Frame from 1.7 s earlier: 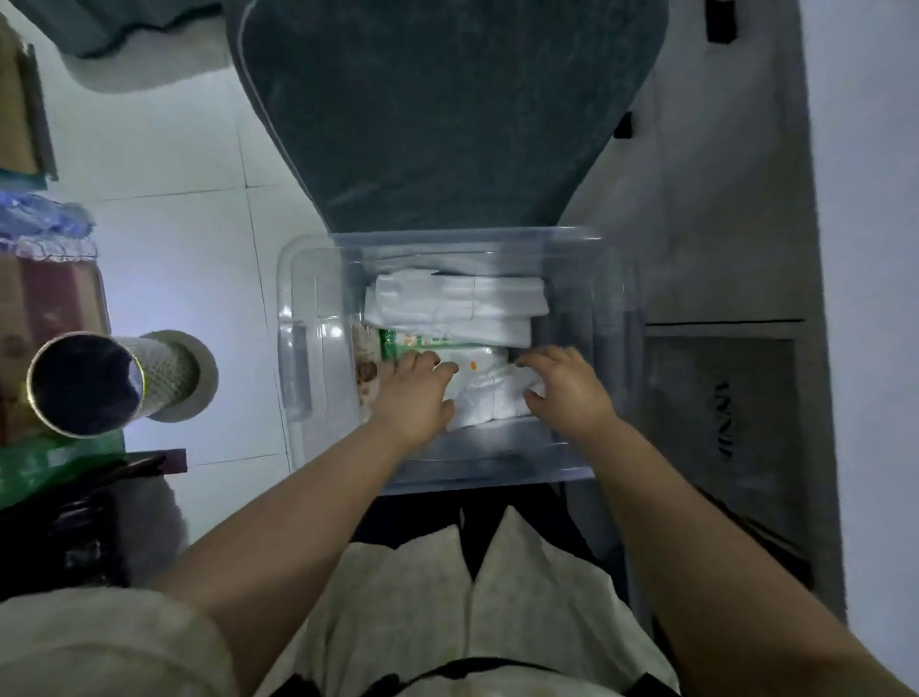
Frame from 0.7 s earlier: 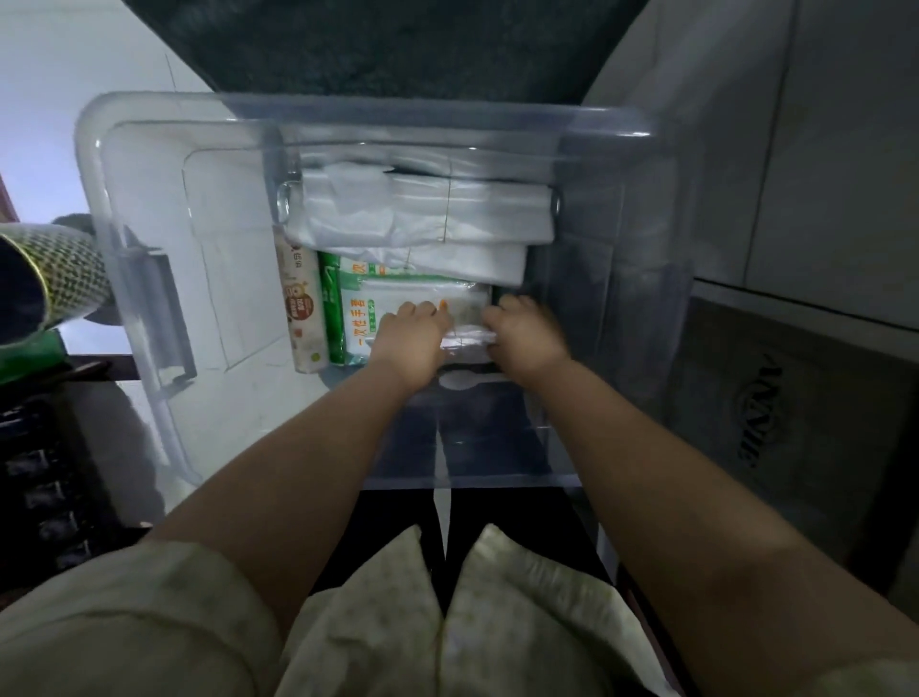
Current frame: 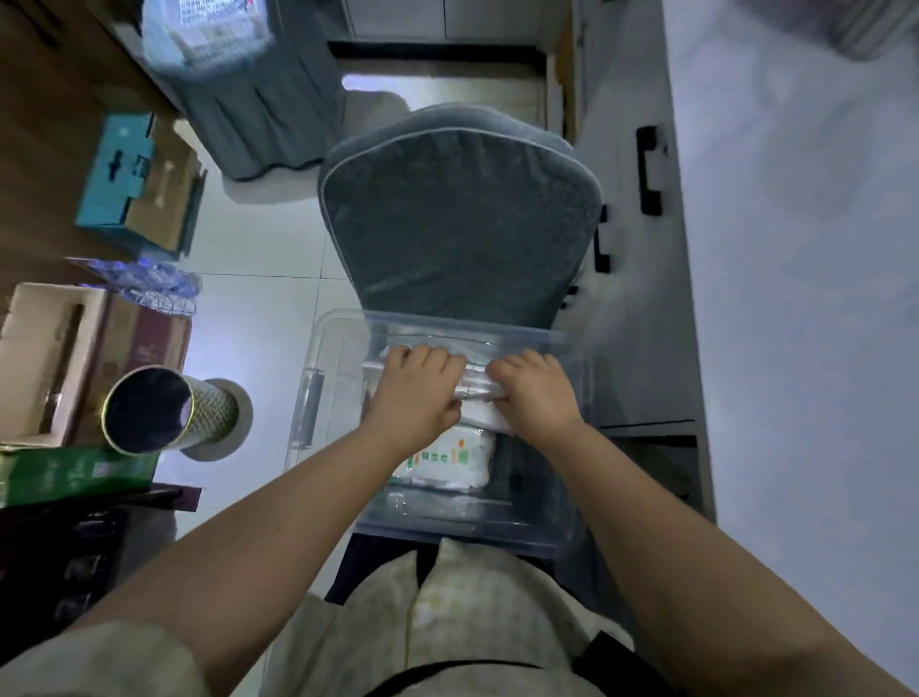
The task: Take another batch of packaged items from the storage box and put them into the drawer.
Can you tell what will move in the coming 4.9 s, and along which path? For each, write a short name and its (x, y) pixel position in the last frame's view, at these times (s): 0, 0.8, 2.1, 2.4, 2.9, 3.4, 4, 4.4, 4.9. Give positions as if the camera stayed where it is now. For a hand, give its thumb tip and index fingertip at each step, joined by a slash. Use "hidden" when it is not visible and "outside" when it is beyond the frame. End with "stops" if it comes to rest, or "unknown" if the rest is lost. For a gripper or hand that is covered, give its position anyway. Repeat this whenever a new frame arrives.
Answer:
clear plastic bag bundle: (462, 381) (513, 501) hidden hidden hidden hidden hidden hidden hidden
left hand: (451, 408)/(453, 372) (489, 490)/(510, 477) unknown
right hand: (508, 420)/(501, 394) (524, 634)/(560, 622) unknown

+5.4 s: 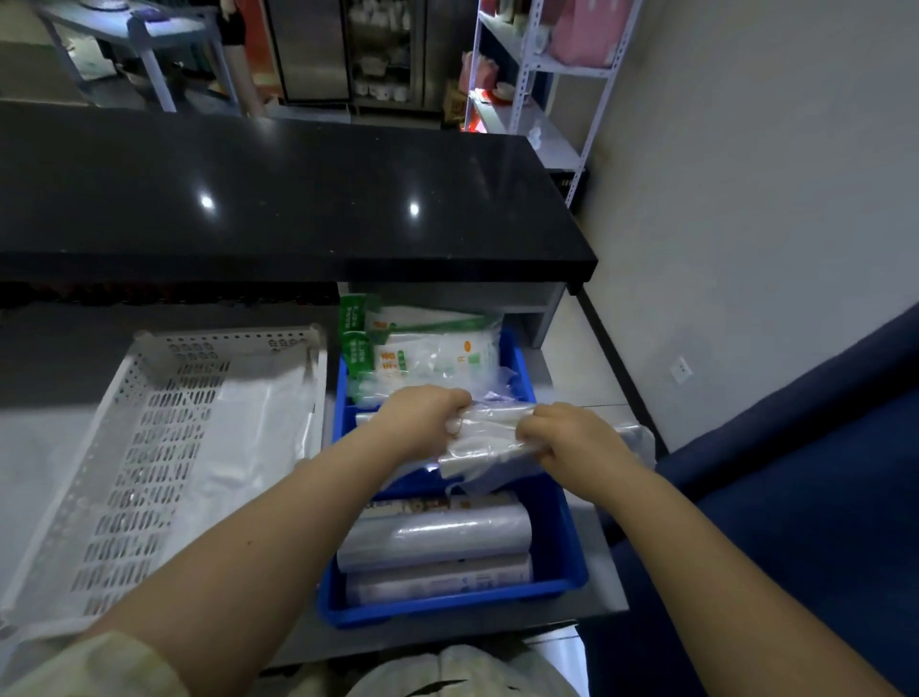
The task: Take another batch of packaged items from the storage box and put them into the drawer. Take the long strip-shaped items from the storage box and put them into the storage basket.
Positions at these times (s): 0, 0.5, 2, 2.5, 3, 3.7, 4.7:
clear plastic bag bundle: (452, 428) (404, 453) hidden hidden hidden hidden hidden
loose roll of clear plastic bags: (534, 448) (493, 433) (423, 443) stops
left hand: (449, 426)/(465, 411) (414, 406)/(430, 372) outside unknown
right hand: (534, 449)/(517, 441) (510, 431)/(493, 426) (33, 571)/outside unknown

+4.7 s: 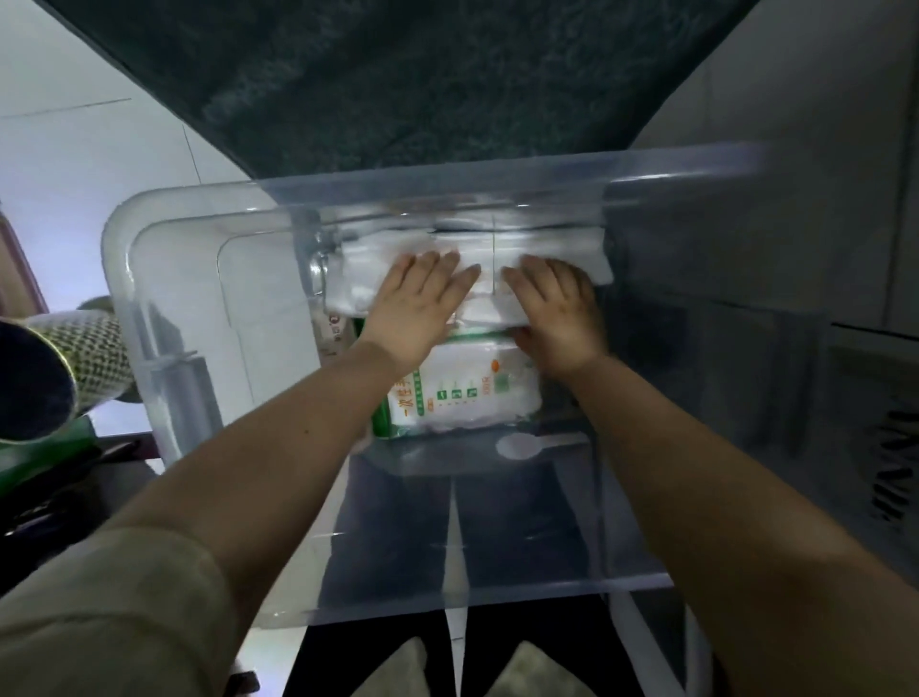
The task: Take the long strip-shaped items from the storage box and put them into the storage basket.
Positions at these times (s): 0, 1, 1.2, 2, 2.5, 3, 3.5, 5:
long banded bundle of white bags: (474, 266) (494, 260) (501, 263) (479, 532) outside hidden outside outside
long banded bundle of white bags: (477, 309) (469, 298) (468, 304) (454, 594) outside hidden outside outside
left hand: (443, 321)/(465, 263) (468, 294)/(488, 253) (473, 300)/(495, 250) (474, 569)/(502, 546) outside unknown
right hand: (523, 339)/(513, 278) (563, 313)/(554, 272) (573, 315)/(568, 268) outside outside outside outside outside

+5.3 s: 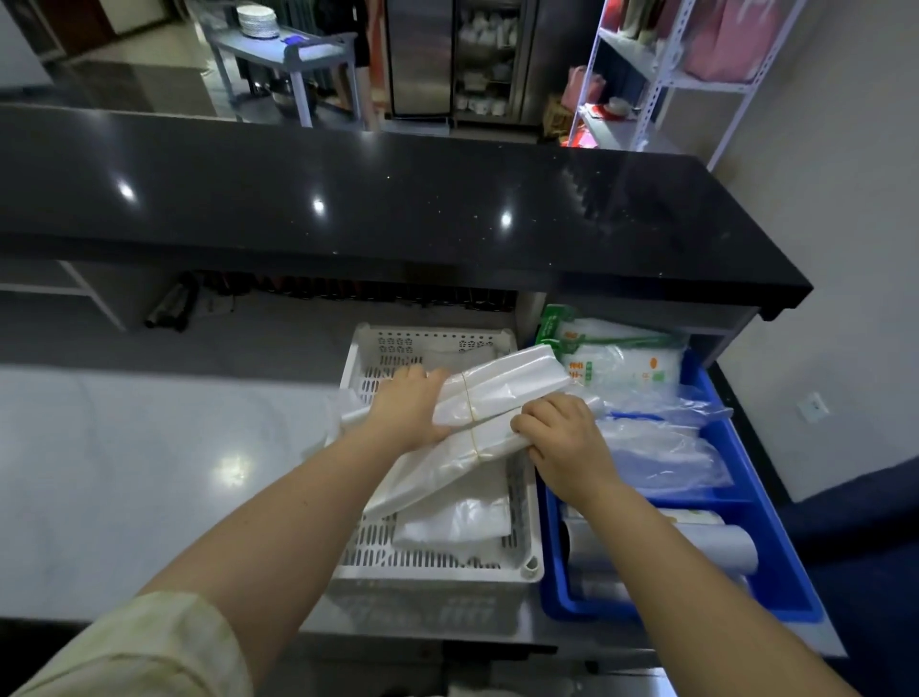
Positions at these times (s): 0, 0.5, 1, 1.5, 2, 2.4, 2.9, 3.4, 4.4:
long banded bundle of white bags: (457, 398) (450, 404) (408, 407) (398, 426) (391, 427) (381, 434) (381, 434) hidden hidden
long banded bundle of white bags: (467, 451) (464, 461) (462, 451) (469, 451) (478, 451) (470, 445) (453, 437) (369, 445) (324, 443)
left hand: (457, 428)/(442, 375) (414, 403)/(443, 375) (388, 437)/(394, 385) (371, 462)/(393, 421) (422, 463)/(418, 419) (471, 414)/(479, 408) (446, 404)/(452, 384) (371, 408)/(359, 393) outside
right hand: (540, 440)/(523, 429) (545, 453)/(517, 436) (526, 430)/(505, 420) (529, 409)/(513, 403) (538, 415)/(523, 410) (518, 399)/(511, 395) (522, 401)/(537, 366) (406, 444)/(414, 418) (67, 496)/(43, 471)

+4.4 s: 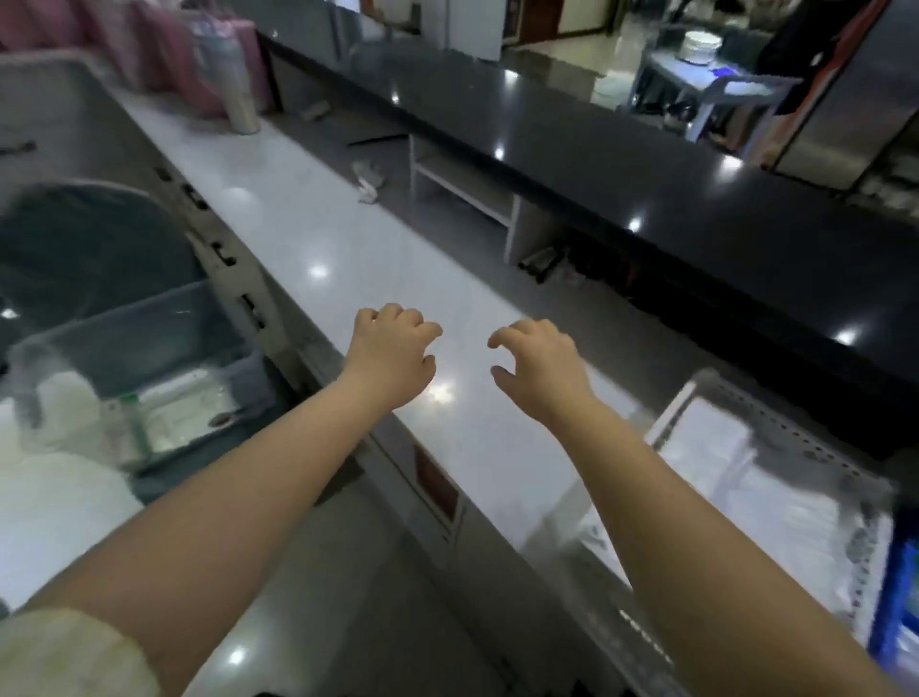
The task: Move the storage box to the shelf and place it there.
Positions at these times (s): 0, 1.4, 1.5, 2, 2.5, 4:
clear plastic storage box: (144, 388) (144, 388) (144, 388) (144, 388) (144, 388) (45, 543)
left hand: (429, 354)/(434, 330) (53, 316)/(63, 307) (66, 313)/(80, 305) (57, 347)/(86, 343) (61, 322)/(88, 316) (97, 392)/(117, 418)
right hand: (496, 363)/(492, 338) (90, 306)/(92, 297) (103, 309)/(108, 299) (71, 373)/(93, 361) (76, 383)/(109, 369) outside

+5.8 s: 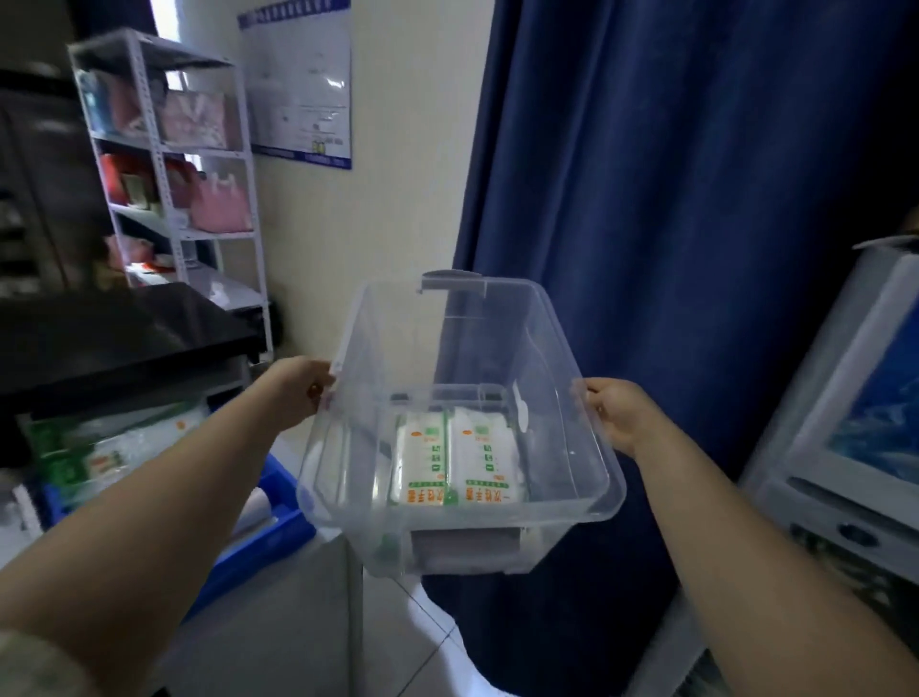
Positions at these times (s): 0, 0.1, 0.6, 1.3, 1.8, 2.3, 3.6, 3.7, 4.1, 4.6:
clear plastic storage box: (459, 424) (451, 394) (380, 325) (340, 268) (298, 268) (224, 240) (23, 262) (21, 259) (5, 240) (6, 224)
left hand: (326, 378)/(342, 373) (322, 371)/(343, 363) (283, 301)/(300, 295) (268, 258)/(269, 250) (239, 263)/(245, 252) (171, 237)/(173, 228) outside outside outside outside
right hand: (586, 406)/(564, 401) (565, 374)/(544, 367) (460, 295)/(448, 296) (397, 251)/(388, 246) (345, 257)/(338, 255) (270, 235)/(260, 233) (85, 260)/(69, 251) (80, 257)/(65, 246) (58, 236)/(48, 229) (50, 229)/(47, 222)

